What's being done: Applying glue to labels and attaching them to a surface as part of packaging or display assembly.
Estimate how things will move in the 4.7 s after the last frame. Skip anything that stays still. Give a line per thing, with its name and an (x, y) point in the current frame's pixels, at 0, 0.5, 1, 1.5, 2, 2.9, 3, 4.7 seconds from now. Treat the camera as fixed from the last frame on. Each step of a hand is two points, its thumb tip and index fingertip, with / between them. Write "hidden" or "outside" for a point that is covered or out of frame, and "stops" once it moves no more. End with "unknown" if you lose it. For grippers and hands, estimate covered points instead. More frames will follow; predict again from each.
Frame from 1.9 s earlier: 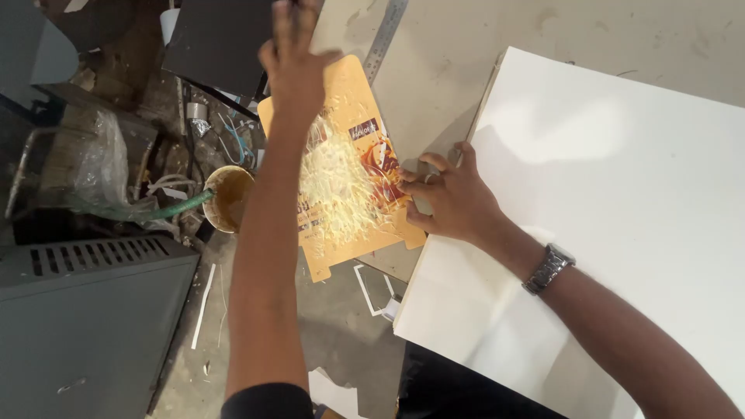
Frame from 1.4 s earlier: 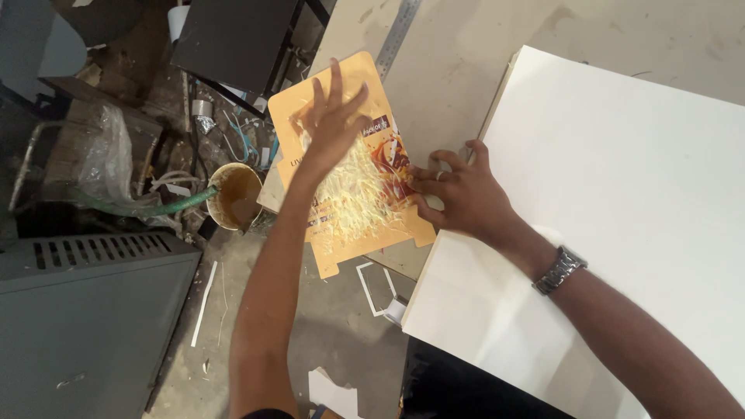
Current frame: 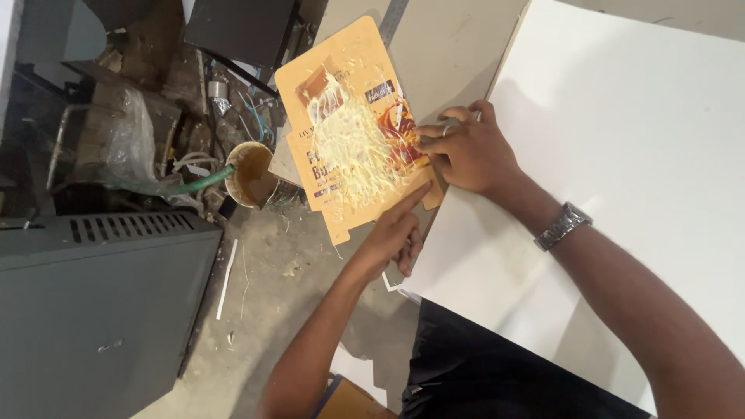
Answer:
orange printed cardboard sheet smeared with glue: (357, 130) (357, 130) (357, 130) (357, 130) (357, 130) (352, 120) (354, 123) (573, 173)
small brown glue scraper card: (322, 94) (322, 94) (322, 94) (322, 94) (322, 94) (335, 76) (336, 80) (599, 104)
left hand: (411, 219)/(428, 189) (425, 241)/(416, 186) (376, 250)/(366, 213) (348, 251)/(375, 256) (399, 219)/(416, 203) (308, 219)/(274, 213) (305, 219)/(274, 213) (462, 234)/(438, 211)
right hand: (438, 160)/(423, 153) (438, 149)/(428, 149) (438, 149)/(429, 142) (433, 154)/(424, 145) (431, 161)/(423, 151) (447, 136)/(442, 127) (457, 125)/(452, 118) (703, 142)/(687, 123)

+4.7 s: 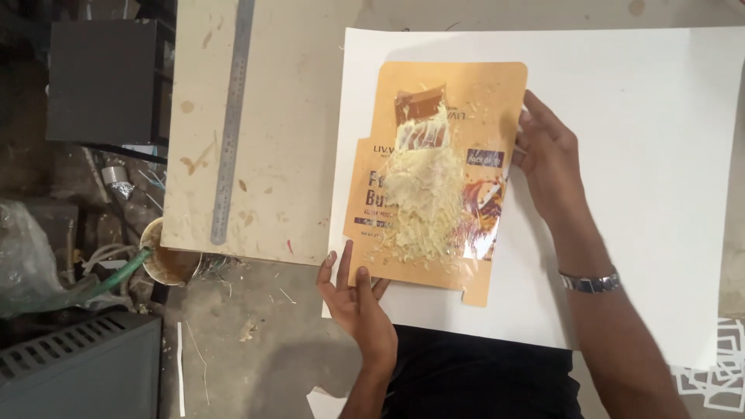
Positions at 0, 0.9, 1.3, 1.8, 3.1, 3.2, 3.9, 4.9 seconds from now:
orange printed cardboard sheet smeared with glue: (435, 179) (424, 186) (432, 199) stops
white and blue glue bucket: hidden outside hidden hidden (614, 115) (628, 117) (610, 138) (638, 94)
red bucket lid: hidden hidden hidden hidden (650, 68) (654, 77) (635, 112) (666, 56)
small brown glue scraper card: (421, 119) (413, 129) (407, 131) stops
left hand: (362, 269)/(335, 253) (377, 264)/(354, 242) (380, 260)/(358, 238) (379, 262)/(356, 244) (533, 111)/(513, 36) (616, 32)/outside (641, 5)/outside (568, 24)/outside

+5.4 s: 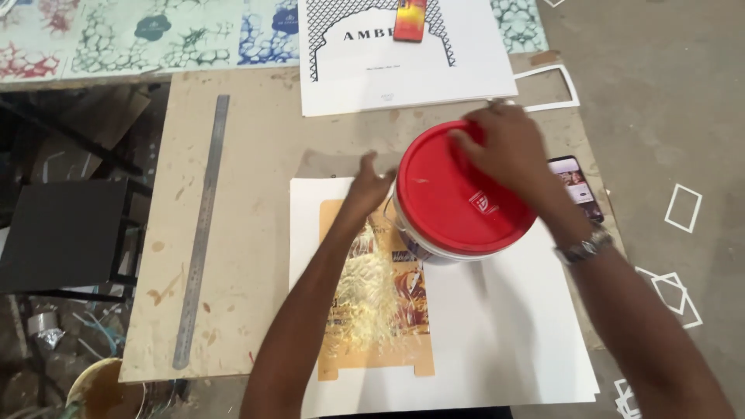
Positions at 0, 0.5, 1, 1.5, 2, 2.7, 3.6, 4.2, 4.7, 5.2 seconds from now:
left hand: (395, 159)/(370, 147) (424, 154)/(414, 142) (421, 149)/(410, 149) (418, 149)/(406, 152) (416, 151)/(406, 151) (414, 154)/(400, 151) (413, 157)/(396, 159) (414, 158)/(395, 159) (409, 163)/(392, 159) (409, 162)/(391, 157)
right hand: (461, 134)/(473, 120) (423, 109)/(435, 118) (424, 112)/(436, 119) (422, 120)/(435, 126) (419, 117)/(433, 125) (416, 121)/(434, 129) (421, 117)/(437, 125) (421, 116)/(438, 124) (423, 112)/(437, 118) (428, 106)/(439, 111)

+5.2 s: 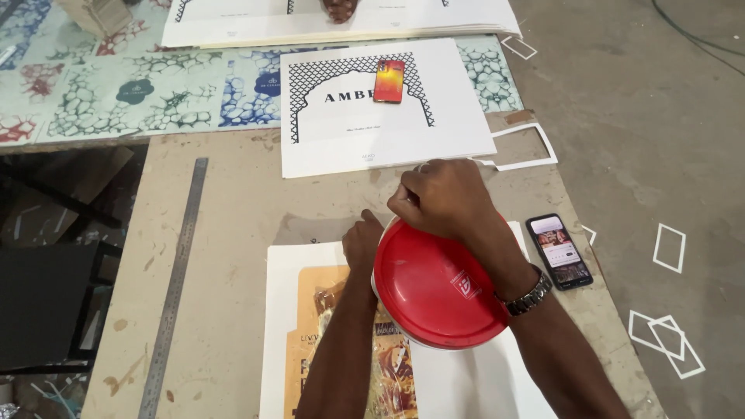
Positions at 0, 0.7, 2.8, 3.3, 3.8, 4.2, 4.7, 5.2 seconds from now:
white and blue glue bucket: (442, 284) (439, 276) (449, 277) (449, 276) (447, 277) (444, 279) (434, 276) (441, 269)
red bucket lid: (447, 276) (444, 284) hidden hidden (516, 407) (509, 393) stops
left hand: (385, 229)/(367, 224) (382, 228)/(363, 222) (387, 230)/(367, 208) (389, 232)/(369, 207) (387, 230)/(370, 204) (387, 232)/(378, 200) (385, 227)/(375, 197) (343, 229)/(322, 206)
right hand: (399, 192)/(410, 196) (418, 212)/(436, 224) unknown

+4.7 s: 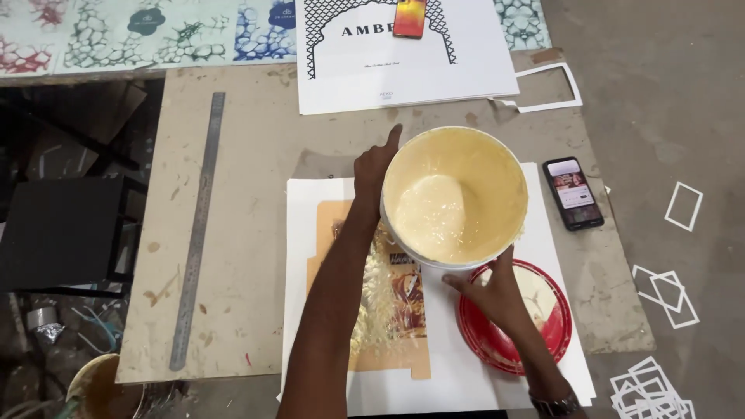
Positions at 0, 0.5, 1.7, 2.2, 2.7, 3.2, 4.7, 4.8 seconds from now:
small brown glue scraper card: hidden hidden (355, 256) (365, 276) (359, 282) (366, 277) (343, 297) (352, 304)
left hand: (403, 158)/(393, 127) (360, 160)/(339, 136) (361, 266)/(360, 220) (339, 295)/(349, 270) (340, 314)/(358, 284) (347, 273)/(370, 247) (325, 331)/(319, 329) (344, 344)/(342, 346)
right hand: (451, 277)/(493, 222) (434, 296)/(467, 260) (422, 290)/(406, 265) (429, 334)/(420, 290) (439, 335)/(424, 311) (430, 376)/(418, 340) (423, 382)/(421, 354) (423, 381)/(420, 354)

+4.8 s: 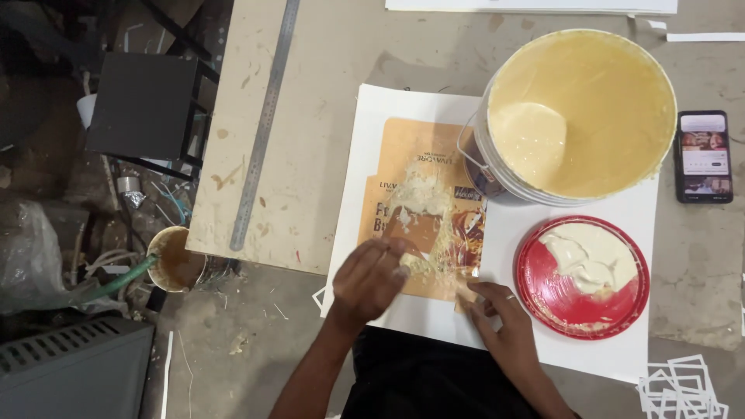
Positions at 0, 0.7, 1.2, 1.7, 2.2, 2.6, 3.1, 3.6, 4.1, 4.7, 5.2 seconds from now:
small brown glue scraper card: (416, 223) (420, 202) (569, 123) (583, 129) (548, 147) (539, 163) (567, 160) (584, 109) (593, 86) (590, 75) (580, 57)
left hand: (401, 261)/(399, 264) (384, 225)/(344, 189) (504, 115)/(501, 41) (602, 117)/(606, 87) (574, 136)/(577, 107) (552, 140)/(558, 116) (565, 136)/(575, 98) (548, 82)/(546, 33) (543, 66)/(523, 25) (534, 63)/(503, 28) (531, 58)/(494, 22)
right hand: (469, 311)/(472, 286) (465, 303)/(468, 280) (471, 299)/(477, 273) (474, 296)/(479, 279) (479, 297)/(482, 285) (477, 299)/(478, 288) (477, 297)/(479, 287) (474, 297)/(475, 285) (475, 296)/(475, 286) (472, 296)/(473, 285) outside

